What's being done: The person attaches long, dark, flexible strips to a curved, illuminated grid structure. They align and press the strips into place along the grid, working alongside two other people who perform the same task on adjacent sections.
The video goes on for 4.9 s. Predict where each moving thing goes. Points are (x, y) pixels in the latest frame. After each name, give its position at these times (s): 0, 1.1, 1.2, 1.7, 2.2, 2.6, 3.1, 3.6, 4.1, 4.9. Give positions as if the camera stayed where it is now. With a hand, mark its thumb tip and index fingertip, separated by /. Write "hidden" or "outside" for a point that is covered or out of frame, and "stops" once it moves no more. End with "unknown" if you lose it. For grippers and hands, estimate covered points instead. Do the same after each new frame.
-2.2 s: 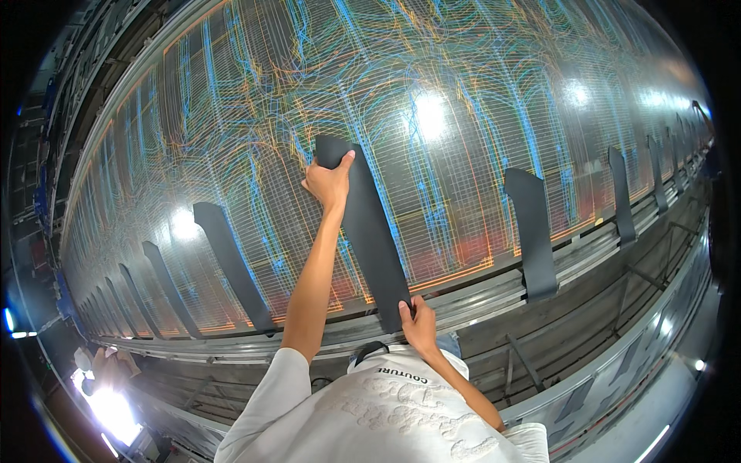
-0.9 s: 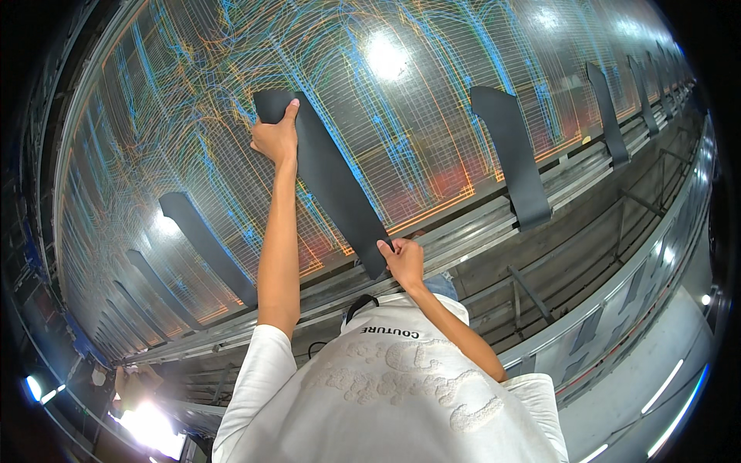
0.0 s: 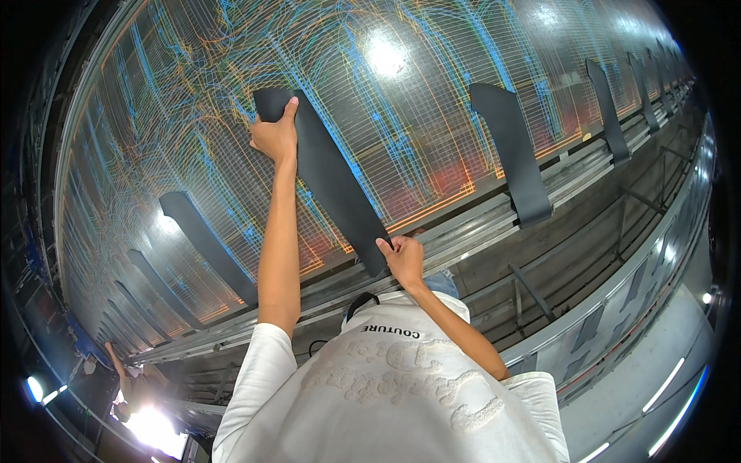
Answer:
long dark flexible strip: (331, 183) (320, 171) stops
long dark flexible strip: (512, 152) (512, 152) (512, 152) (505, 146) (506, 159) (542, 169) (480, 97) (486, 101) (487, 101) (492, 105)
left hand: (295, 101)/(280, 111) (386, 235)/(366, 199) (389, 239)/(366, 201) (416, 229)/(393, 201) (501, 145)/(496, 160) (495, 59)/(498, 52) (446, 17)/(430, 29) (447, 33)/(413, 36) (445, 36)/(398, 41) (442, 33)/(392, 36)
right hand: (381, 240)/(393, 256) (379, 245)/(395, 240) (393, 249)/(405, 243) (536, 205)/(556, 199) (530, 230)/(525, 227) (595, 258)/(585, 249) (519, 169)/(512, 165) (522, 170)/(517, 171) (520, 170)/(515, 172) (519, 179)/(518, 186)

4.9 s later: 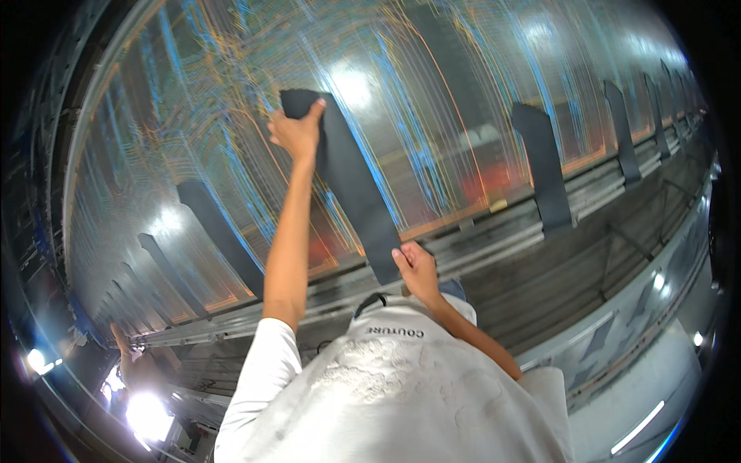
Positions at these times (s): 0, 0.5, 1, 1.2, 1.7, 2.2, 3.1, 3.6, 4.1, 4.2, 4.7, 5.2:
long dark flexible strip: (351, 188) (351, 186) (351, 187) (351, 186) (351, 187) (346, 178) (333, 184) stops
long dark flexible strip: (544, 166) (544, 166) (544, 166) (544, 166) (544, 166) (544, 166) (538, 176) (563, 177) (525, 123) stops
left hand: (322, 103)/(280, 113) (321, 100)/(282, 111) (323, 100)/(283, 111) (322, 100)/(283, 111) (326, 101)/(284, 109) (384, 180)/(364, 152) (513, 185)/(506, 196) (531, 100)/(527, 96) (488, 49)/(457, 50) (492, 47)/(460, 50) (501, 50)/(460, 47) (502, 49)/(456, 47)
right hand: (395, 253)/(399, 257) (401, 248)/(402, 259) (401, 247)/(403, 256) (401, 247)/(402, 255) (401, 247)/(404, 255) (399, 244)/(411, 244) (548, 232)/(546, 242) (590, 225)/(585, 228) (555, 172)/(556, 178) stops

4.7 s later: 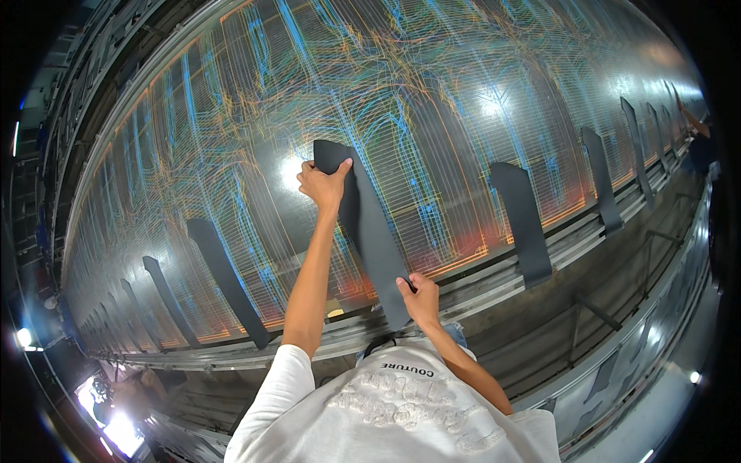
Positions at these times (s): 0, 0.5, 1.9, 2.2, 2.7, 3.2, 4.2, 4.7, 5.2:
long dark flexible strip: (369, 234) (367, 234) (365, 233) (364, 233) (364, 231) (367, 232) (356, 223) stops
long dark flexible strip: (522, 221) (522, 221) (522, 221) (522, 221) (522, 221) (522, 221) (520, 218) (529, 251) (517, 208)
left hand: (353, 162)/(317, 166) (353, 162)/(314, 166) (349, 161)/(318, 167) (348, 162)/(317, 167) (349, 161)/(321, 168) (352, 161)/(317, 165) (406, 292)/(392, 252) (489, 237)/(494, 242) (492, 134)/(489, 134)
right hand: (401, 280)/(410, 288) (399, 280)/(407, 287) (401, 290)/(407, 299) (402, 289)/(408, 302) (402, 289)/(406, 300) (401, 289)/(408, 300) (542, 275)/(558, 274) (543, 288)/(541, 281) (566, 263)/(559, 266)

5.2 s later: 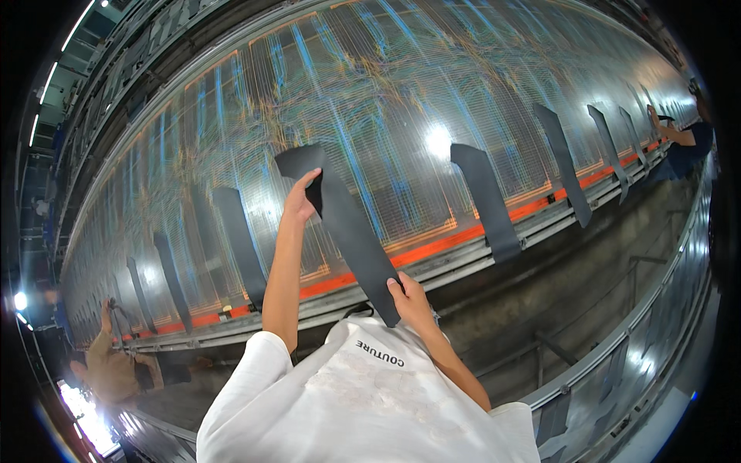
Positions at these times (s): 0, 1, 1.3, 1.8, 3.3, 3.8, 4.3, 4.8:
long dark flexible strip: (350, 231) (352, 211) (351, 213) (351, 211) (350, 211) (354, 212) (344, 202) (344, 202)
long dark flexible strip: (486, 199) (486, 199) (486, 199) (486, 199) (486, 199) (486, 199) (486, 199) (485, 216)
left hand: (318, 171)/(325, 171) (345, 158)/(325, 169) (344, 159)/(325, 166) (343, 158)/(325, 164) (344, 156)/(318, 160) (347, 159)/(314, 144) (391, 265)/(381, 229) (468, 217)/(465, 226)
right hand: (389, 282)/(390, 286) (380, 259)/(386, 266) (379, 261)/(386, 266) (379, 260)/(386, 266) (378, 267)/(385, 280) (379, 263)/(394, 262) (476, 245)/(492, 244) (504, 260)/(506, 266)

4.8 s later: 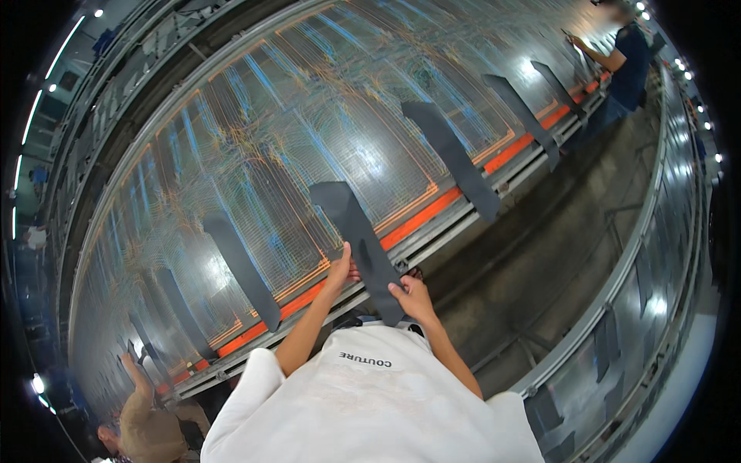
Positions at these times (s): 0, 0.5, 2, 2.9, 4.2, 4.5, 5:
long dark flexible strip: (362, 245) (346, 219) (339, 192) (342, 199) stops
left hand: (351, 249)/(356, 256) (302, 163)/(308, 166) (318, 156)/(298, 167) (316, 156)/(294, 168) (316, 156)/(292, 168) (314, 156)/(288, 170) (313, 154)/(279, 157)
right hand: (390, 285)/(398, 290) (392, 259)/(399, 261) (375, 238)/(384, 243) (379, 248)/(386, 258) (378, 249)/(389, 259) (377, 248)/(389, 259) (373, 246)/(388, 249)

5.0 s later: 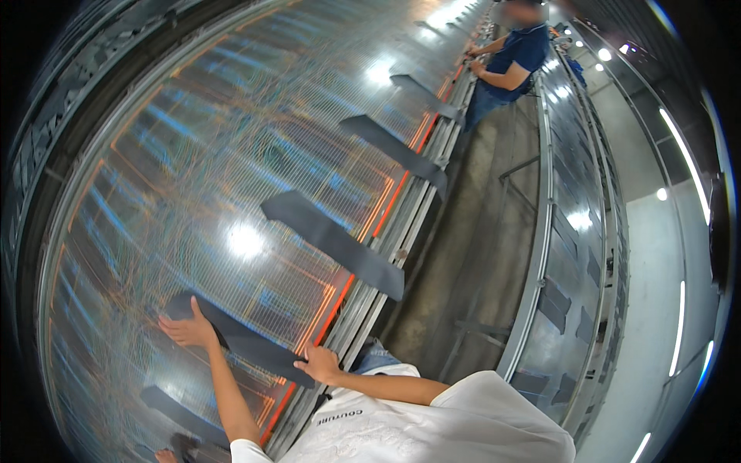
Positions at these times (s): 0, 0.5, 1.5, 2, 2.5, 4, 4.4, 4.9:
long dark flexible strip: (249, 344) (234, 332) (250, 333) (250, 333) (250, 333) hidden hidden hidden
left hand: (196, 295)/(166, 311) (305, 352)/(268, 336) (447, 266)/(433, 254) (475, 232)/(470, 223) (489, 169)/(484, 166) (465, 118)/(459, 121) (459, 121)/(454, 125) (462, 124)/(457, 129)
right hand: (297, 362)/(311, 357) (309, 366)/(312, 359) (475, 278)/(474, 282) (470, 299)/(469, 304) (485, 247)/(484, 254) (471, 86)/(471, 86) (458, 84)/(458, 82) (458, 80)/(459, 81)

